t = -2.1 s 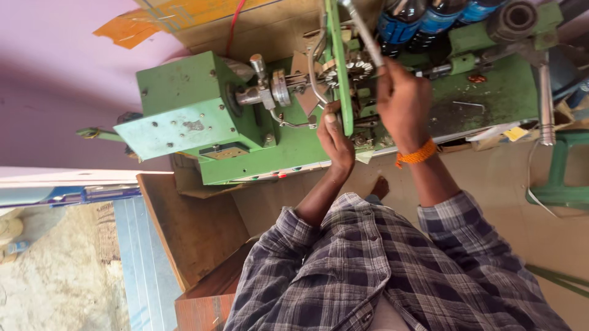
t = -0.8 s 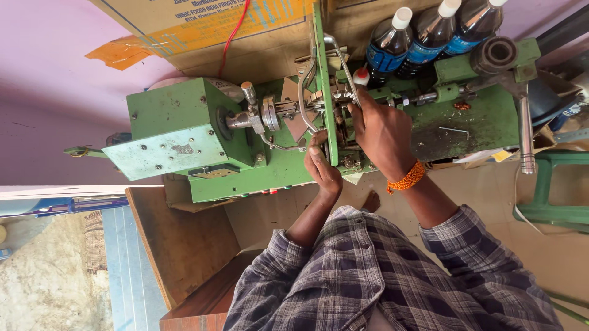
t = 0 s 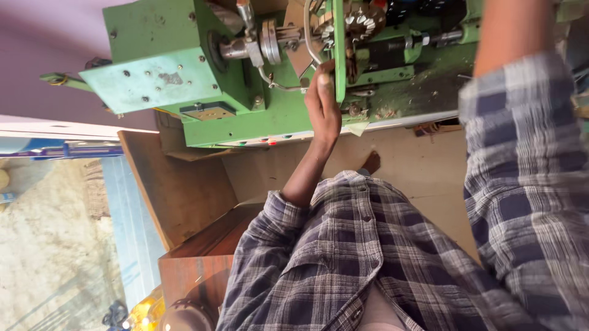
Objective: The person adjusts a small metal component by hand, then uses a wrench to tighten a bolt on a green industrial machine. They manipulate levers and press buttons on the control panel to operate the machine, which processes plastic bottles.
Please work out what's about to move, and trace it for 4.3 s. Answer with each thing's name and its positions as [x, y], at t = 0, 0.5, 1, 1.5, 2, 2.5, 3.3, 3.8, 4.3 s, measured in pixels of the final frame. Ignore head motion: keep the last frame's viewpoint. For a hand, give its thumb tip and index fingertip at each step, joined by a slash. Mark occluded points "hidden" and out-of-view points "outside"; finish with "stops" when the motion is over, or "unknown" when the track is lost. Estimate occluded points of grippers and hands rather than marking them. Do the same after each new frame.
silver offset ring wrench: [481, 97] [543, 152] [448, 155] [374, 123] [346, 116] [341, 148] [494, 108] [544, 79] [414, 122]
left hand: [322, 80]/[332, 63] [301, 73]/[315, 64] [296, 63]/[307, 69] [294, 69]/[316, 66] [323, 82]/[297, 50] [323, 83]/[282, 50] [303, 158]/[302, 138] [318, 173]/[325, 153] [323, 82]/[349, 75]

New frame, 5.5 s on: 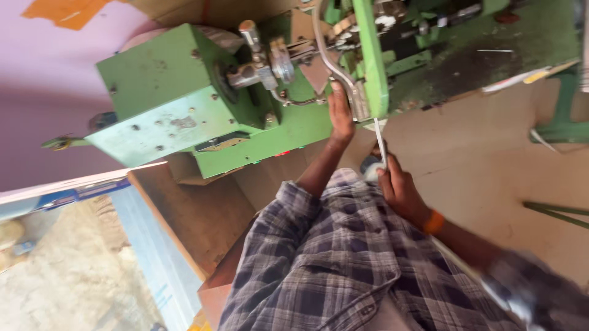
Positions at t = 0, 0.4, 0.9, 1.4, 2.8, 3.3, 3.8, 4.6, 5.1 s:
silver offset ring wrench: [381, 145] [375, 124] [451, 138] [514, 110] outside outside outside [512, 85] [377, 125]
left hand: [336, 83]/[347, 76] [330, 77]/[354, 76] [339, 69]/[353, 64] [358, 93]/[362, 74] [454, 81]/[405, 31] [460, 77]/[393, 38] [452, 59]/[392, 33] [346, 88]/[357, 58] [319, 100]/[342, 81]
right hand: [378, 164]/[376, 145] [376, 129]/[374, 115] [441, 153]/[440, 142] [485, 131]/[485, 123] [583, 125]/outside outside outside [510, 60]/[483, 68] [369, 105]/[362, 110]

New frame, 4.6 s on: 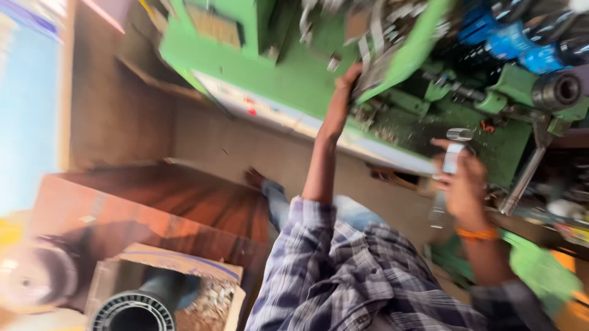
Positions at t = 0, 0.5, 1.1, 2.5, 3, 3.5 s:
silver offset ring wrench: [448, 170] [350, 130] [347, 135] hidden [415, 116] [415, 108]
left hand: [341, 75]/[364, 64] [313, 67]/[340, 73] [339, 54]/[356, 87] [375, 26]/[380, 48] [335, 51]/[332, 33] unknown
right hand: [460, 149]/[438, 145] [346, 109]/[337, 110] [342, 113]/[334, 119] unknown

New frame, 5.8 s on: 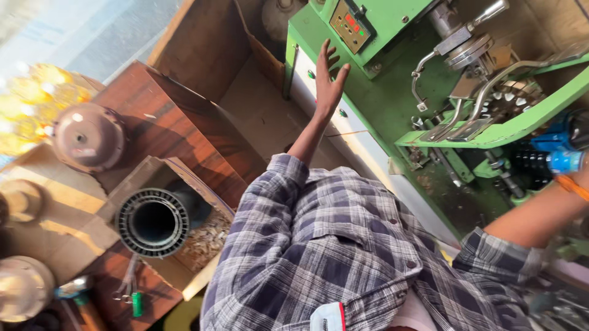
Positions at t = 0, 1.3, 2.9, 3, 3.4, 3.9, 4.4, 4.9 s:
left hand: [352, 62]/[328, 32] [344, 71]/[332, 30] [354, 59]/[346, 12] [358, 61]/[351, 13] [348, 68]/[345, 20] [351, 67]/[344, 21] [352, 66]/[345, 19] [358, 64]/[336, 15]
right hand: [581, 95]/[560, 91] [559, 102]/[559, 94] unknown

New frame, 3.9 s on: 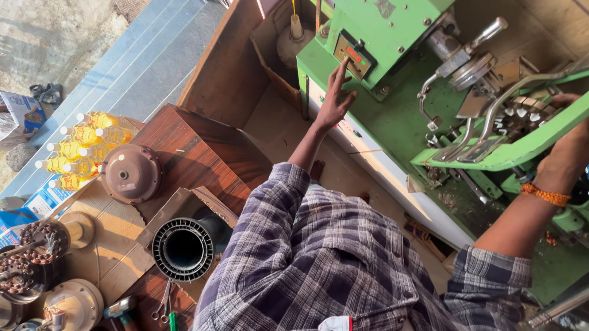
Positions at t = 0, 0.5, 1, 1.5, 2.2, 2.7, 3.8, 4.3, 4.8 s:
right hand: [582, 109]/[556, 106] outside/[558, 106] outside/[556, 109] [585, 108]/[555, 109] stops

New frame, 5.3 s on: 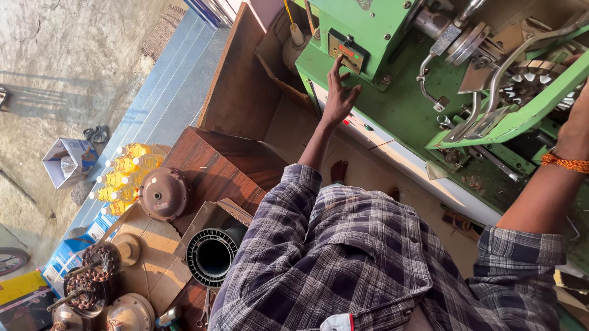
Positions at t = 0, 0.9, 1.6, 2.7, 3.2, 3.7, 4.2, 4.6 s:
left hand: [364, 83]/[339, 47] [365, 90]/[345, 51] [336, 96]/[311, 81] [340, 154]/[326, 140] [338, 195]/[321, 174] [336, 220]/[334, 209] [329, 204]/[324, 203] [329, 203]/[322, 204]
right hand: outside/[567, 64] outside/[567, 66] outside [583, 55]/[545, 66] [585, 49]/[550, 66] [584, 48]/[554, 57] outside/[559, 46] outside/[569, 43]

